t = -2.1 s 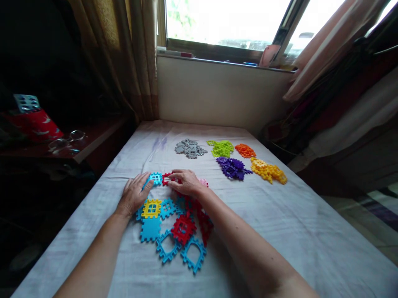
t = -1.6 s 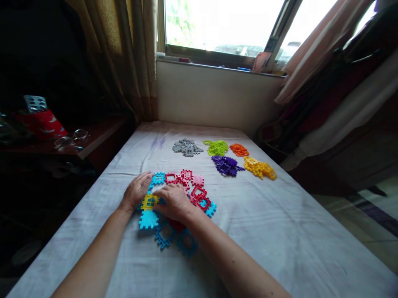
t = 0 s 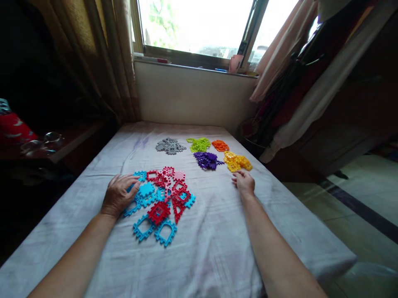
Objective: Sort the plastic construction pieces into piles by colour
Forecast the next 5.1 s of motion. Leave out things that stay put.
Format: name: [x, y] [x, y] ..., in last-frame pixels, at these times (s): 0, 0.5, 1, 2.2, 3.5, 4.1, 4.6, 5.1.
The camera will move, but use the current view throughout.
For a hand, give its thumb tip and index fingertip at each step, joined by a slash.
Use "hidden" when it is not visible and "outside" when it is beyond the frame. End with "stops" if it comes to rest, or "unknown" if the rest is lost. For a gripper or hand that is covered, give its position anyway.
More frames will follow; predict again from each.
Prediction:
red solid square piece: [179, 175] [179, 175] [179, 175] [179, 175] [179, 175] [172, 177] [181, 166] [183, 166]
red square window piece: [159, 212] [153, 203] [147, 195] [145, 207] stops
blue arch frame piece: [165, 233] [165, 233] hidden [126, 229] stops
blue square window piece: [189, 199] [188, 203] [176, 193] [182, 204] stops
left hand: [140, 184]/[140, 186] [166, 246]/[172, 211] [144, 215]/[153, 207] [128, 185]/[129, 176] [122, 181]/[125, 181] [124, 181]/[126, 182] stops
right hand: [234, 172]/[234, 172] [184, 220]/[180, 191] [174, 195]/[172, 185] [150, 177]/[154, 173] [176, 178]/[180, 174] [175, 176]/[179, 170] [178, 172]/[181, 165] [178, 196]/[175, 184]

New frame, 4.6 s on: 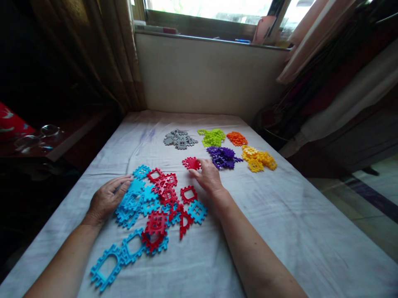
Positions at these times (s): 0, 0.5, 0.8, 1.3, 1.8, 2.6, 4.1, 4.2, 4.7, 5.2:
red open frame piece: [188, 195] [188, 195] [188, 190] [186, 164] [186, 164] hidden hidden hidden hidden hidden
red four-pane window piece: hidden hidden hidden hidden hidden [170, 182] [169, 177] [174, 167] [179, 160] [179, 160]
right hand: [190, 171]/[193, 163] [191, 200]/[187, 185] [191, 193]/[189, 185] [195, 165]/[194, 161] [158, 199]/[159, 183] [182, 161]/[185, 156] [173, 180]/[175, 175] [175, 171]/[177, 166] [164, 172]/[167, 170] [158, 175]/[163, 167]

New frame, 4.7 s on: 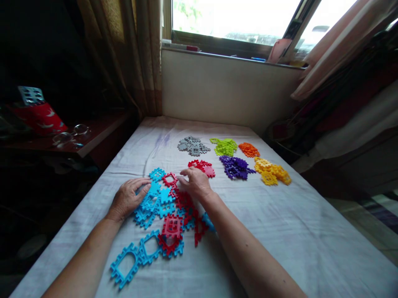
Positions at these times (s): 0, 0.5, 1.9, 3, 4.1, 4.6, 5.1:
red arch frame piece: [170, 180] [176, 173] [194, 167] hidden hidden hidden hidden
red square window piece: [172, 226] [172, 226] [172, 226] [176, 219] [174, 221] [193, 179] [202, 175]
right hand: [180, 176]/[181, 174] [174, 178]/[179, 171] [210, 174]/[211, 172] [189, 209]/[188, 196] [180, 225]/[179, 207] [191, 189]/[194, 181] [207, 179]/[205, 176]

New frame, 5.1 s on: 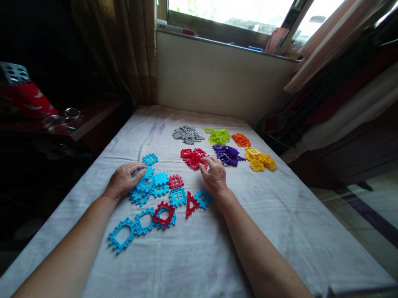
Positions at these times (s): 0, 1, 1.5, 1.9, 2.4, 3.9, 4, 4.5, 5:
red triangle piece: [191, 204] [197, 169] [198, 165] [204, 161] [207, 164] [207, 164] [207, 164] [207, 164] hidden
red lattice square piece: [175, 181] [175, 181] [175, 181] [175, 181] [175, 181] [176, 178] [176, 178] [175, 177] [192, 167]
blue square window piece: [203, 199] [206, 173] [202, 175] [198, 176] [198, 177] [197, 194] stops
blue square window piece: [178, 197] [178, 197] [178, 197] [178, 197] [178, 197] [178, 197] [178, 197] [172, 190] [182, 160]
right hand: [199, 165]/[198, 162] [194, 174]/[196, 167] [194, 158]/[200, 156] [199, 159]/[205, 155] [194, 181]/[199, 179] [175, 184]/[173, 172] [174, 187]/[173, 172] [176, 179]/[178, 180] [202, 165]/[202, 160]

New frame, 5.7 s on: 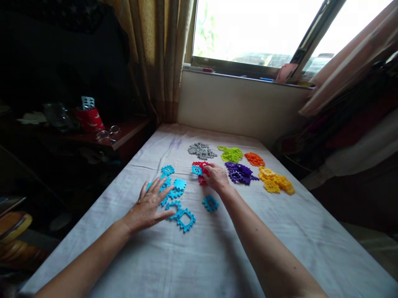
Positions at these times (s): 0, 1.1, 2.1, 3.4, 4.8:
blue arch frame piece: [146, 227] [146, 227] [146, 227] [183, 209] [187, 204]
blue open frame piece: [185, 219] [185, 219] [213, 217] [248, 206] hidden
left hand: [172, 208]/[172, 185] [165, 168]/[165, 164] [174, 183]/[174, 176] [187, 204]/[187, 199] [170, 192]/[172, 187]

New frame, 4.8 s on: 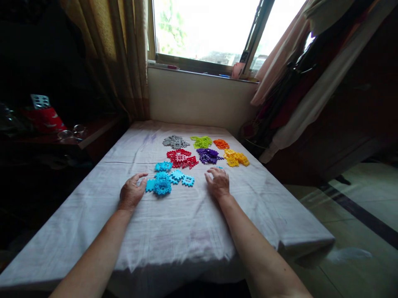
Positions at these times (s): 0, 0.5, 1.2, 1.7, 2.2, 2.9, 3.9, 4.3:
blue solid square piece: [177, 175] [177, 175] [178, 174] [207, 167] [212, 170] stops
blue cut-out square piece: [188, 180] [214, 170] [223, 172] [223, 172] [223, 172] hidden hidden hidden
blue lattice square piece: hidden hidden hidden [175, 178] [176, 178] [218, 180] stops
left hand: [146, 179]/[148, 176] [147, 180]/[149, 177] [146, 180]/[148, 177] [147, 180]/[148, 176] [160, 188]/[158, 177] [162, 192]/[160, 176] [161, 191]/[158, 178] [158, 194]/[157, 182]
right hand: [206, 174]/[206, 172] [210, 173]/[214, 171] [178, 178]/[182, 173] [206, 171]/[210, 168] [175, 183]/[177, 176] [217, 184]/[220, 181] [231, 176]/[231, 175] [236, 181]/[234, 178]

